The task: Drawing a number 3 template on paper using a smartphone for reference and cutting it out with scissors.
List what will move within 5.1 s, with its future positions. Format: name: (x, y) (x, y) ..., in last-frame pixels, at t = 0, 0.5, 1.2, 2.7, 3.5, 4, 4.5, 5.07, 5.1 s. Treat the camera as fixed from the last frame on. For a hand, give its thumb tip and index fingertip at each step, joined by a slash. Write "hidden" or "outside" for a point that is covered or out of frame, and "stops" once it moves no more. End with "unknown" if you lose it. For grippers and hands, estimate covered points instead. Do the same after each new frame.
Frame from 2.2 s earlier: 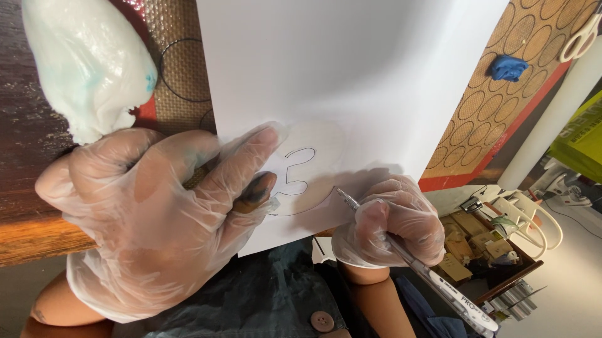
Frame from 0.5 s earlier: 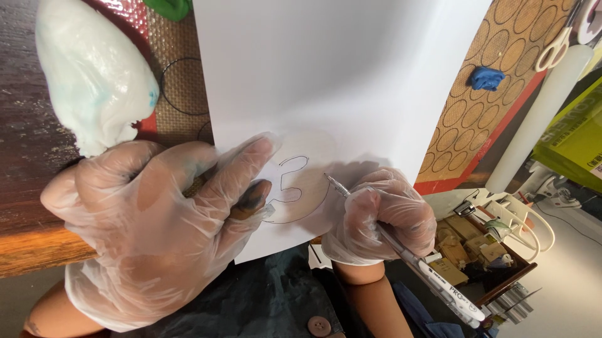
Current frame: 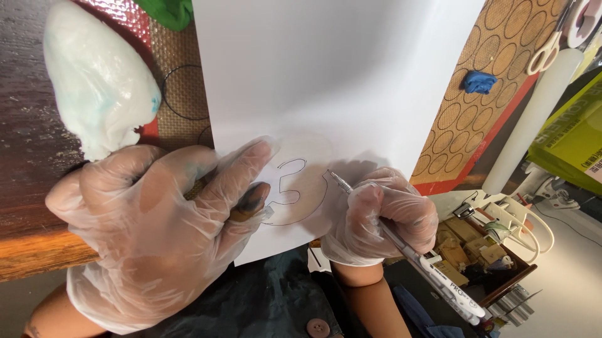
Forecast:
white paper sheet with a traced 3: (322, 101) (332, 93) (310, 71) (310, 47) (309, 25) (319, 24) (310, 39) (323, 44) (323, 45)
white pen: (409, 249) (404, 249) (367, 233) (354, 229) (363, 219) (384, 213) (394, 208) (407, 216) (407, 216)
left hand: (260, 181)/(263, 141) (269, 189)/(257, 133) (257, 194)/(243, 123) (272, 189)/(234, 117) (256, 176)/(234, 118) (255, 181)/(236, 120) stops
right hand: (373, 190)/(367, 226) (337, 193)/(359, 215) (312, 166)/(333, 204) (296, 169)/(312, 192) (324, 153)/(342, 195) (354, 142)/(359, 183) (367, 144)/(376, 190) (379, 154)/(387, 200) (378, 153)/(383, 198)

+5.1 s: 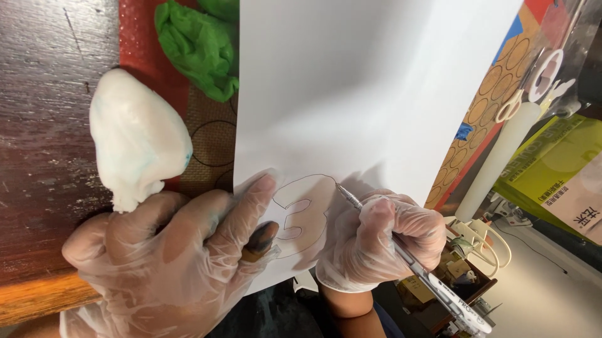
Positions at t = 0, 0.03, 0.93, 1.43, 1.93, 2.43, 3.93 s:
white paper sheet with a traced 3: (348, 113) (348, 113) (336, 118) (334, 126) (350, 239) outside (478, 144)
white pen: (414, 260) (414, 260) (415, 275) (414, 282) (445, 316) outside (491, 243)
left hand: (275, 223)/(264, 168) (275, 223)/(264, 168) (270, 215)/(263, 166) (274, 216)/(262, 165) (248, 315)/outside unknown
right hand: (388, 201)/(395, 244) (388, 201)/(393, 242) (383, 210)/(382, 244) (375, 221)/(384, 256) (441, 292)/(459, 252) outside (499, 215)/(572, 229)

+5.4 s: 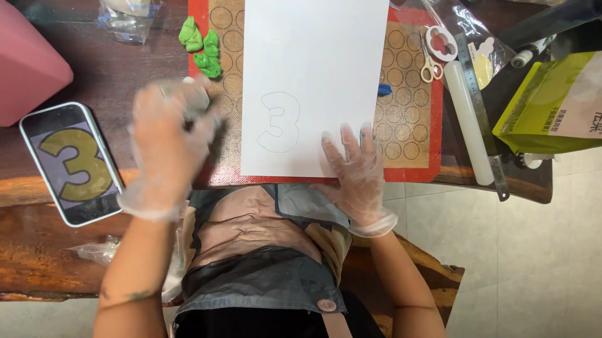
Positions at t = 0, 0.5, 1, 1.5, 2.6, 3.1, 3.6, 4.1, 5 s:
white paper sheet with a traced 3: (312, 83) (314, 85) (337, 80) (553, 120) (314, 104) (317, 96) (309, 111) stops
light green fondant lump: (190, 34) (190, 34) (190, 34) (189, 28) (220, 161) (215, 166) (231, 170) (289, 174) (285, 200)
small blue fondant lump: (384, 90) (384, 90) (384, 90) (384, 90) (385, 104) (404, 75) stops
left hand: (216, 117)/(210, 83) (216, 86)/(201, 51) (171, 58)/(181, 23) (183, 35)/(193, 16) (234, 162)/(234, 148) (236, 186)/(226, 152) (243, 180)/(246, 167) (282, 182)/(299, 183) (283, 209)/(290, 187)
right hand: (307, 188)/(322, 139) (370, 155)/(365, 134) (381, 136)/(426, 89) (588, 180)/outside (383, 112)/(382, 86) (349, 133)/(395, 82) (345, 140)/(363, 99) (290, 192)/(285, 168) (281, 210)/(282, 190)

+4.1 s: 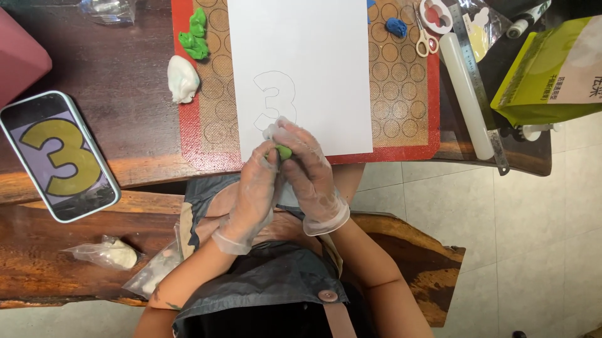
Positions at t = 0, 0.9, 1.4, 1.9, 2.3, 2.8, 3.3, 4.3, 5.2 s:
smartphone showing a 3: (59, 157) (59, 157) (59, 157) (59, 157) (59, 157) (59, 175) (80, 176) (93, 178) (186, 168)
light green fondant lump: (281, 152) (274, 176) (265, 183) (166, 265) (154, 255) (135, 249) (139, 242) (162, 244) (196, 250)
left hand: (274, 153)/(292, 155) (277, 184)/(283, 162) (270, 187)/(274, 180) (161, 258)/(160, 239) (143, 247)/(152, 228) (113, 239)/(127, 227) (112, 231)/(130, 217) (139, 228)/(156, 220) (182, 249)/(185, 225)
right hand: (282, 162)/(275, 137) (274, 184)/(274, 162) (258, 192)/(260, 181) (120, 197)/(82, 148) (121, 183)/(97, 155) (126, 187)/(99, 147) (153, 186)/(137, 160) (191, 197)/(173, 172) (322, 182)/(337, 146)

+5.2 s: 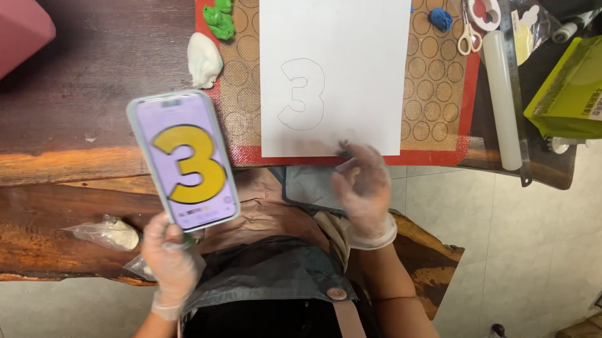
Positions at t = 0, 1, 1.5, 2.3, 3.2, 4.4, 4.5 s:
smartphone showing a 3: (184, 162) (104, 130) stops
light green fondant lump: (188, 240) (190, 228) (296, 187) (290, 163) (295, 162) (284, 169) (259, 170)
left hand: (173, 238)/(177, 212) (146, 199)/(184, 209) (288, 169)/(299, 174) (232, 142)/(295, 130) (258, 161)/(303, 133) (288, 180)/(295, 150) (269, 171)/(274, 153)
right hand: (329, 180)/(349, 145) (281, 210)/(275, 186) (279, 191)/(294, 165) (300, 174)/(301, 125) (294, 172)/(302, 145) (297, 170)/(303, 150) (311, 163)/(317, 147)

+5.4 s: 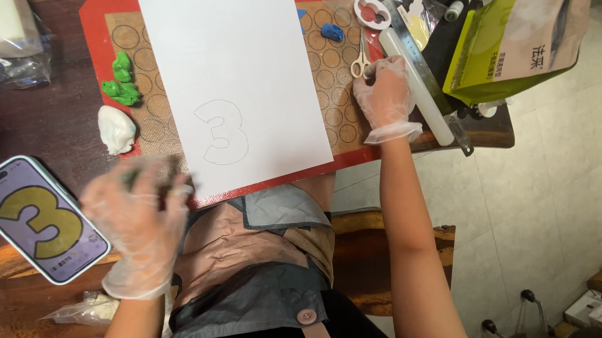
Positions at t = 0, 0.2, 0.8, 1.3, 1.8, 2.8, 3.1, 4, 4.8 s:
white paper sheet with a traced 3: (237, 86) (237, 86) (241, 87) (262, 72) (165, 110) (181, 153) (189, 159) (195, 169) (195, 173)
light green fondant lump: (134, 177) (118, 175) (118, 175) (118, 175) hidden hidden hidden hidden hidden
small white-handled scissors: (362, 58) (365, 76) (353, 89) (366, 113) (416, 159) (286, 231) (283, 239) (273, 229) (271, 229)
left hand: (187, 168)/(166, 154) (229, 204)/(221, 154) (177, 154)/(151, 109) (217, 71)/(234, 89) (242, 155)/(244, 185) (244, 205)/(242, 197) (255, 216)/(252, 207) (251, 212)/(253, 214) (244, 224)/(248, 210)
right hand: (359, 79)/(368, 82) (348, 87)/(365, 100) (348, 96)/(353, 82) (372, 116)/(364, 105) (410, 154)/(433, 141) (294, 244)/(277, 223) (293, 262)/(279, 229) (281, 250)/(271, 221) (281, 249)/(272, 226)

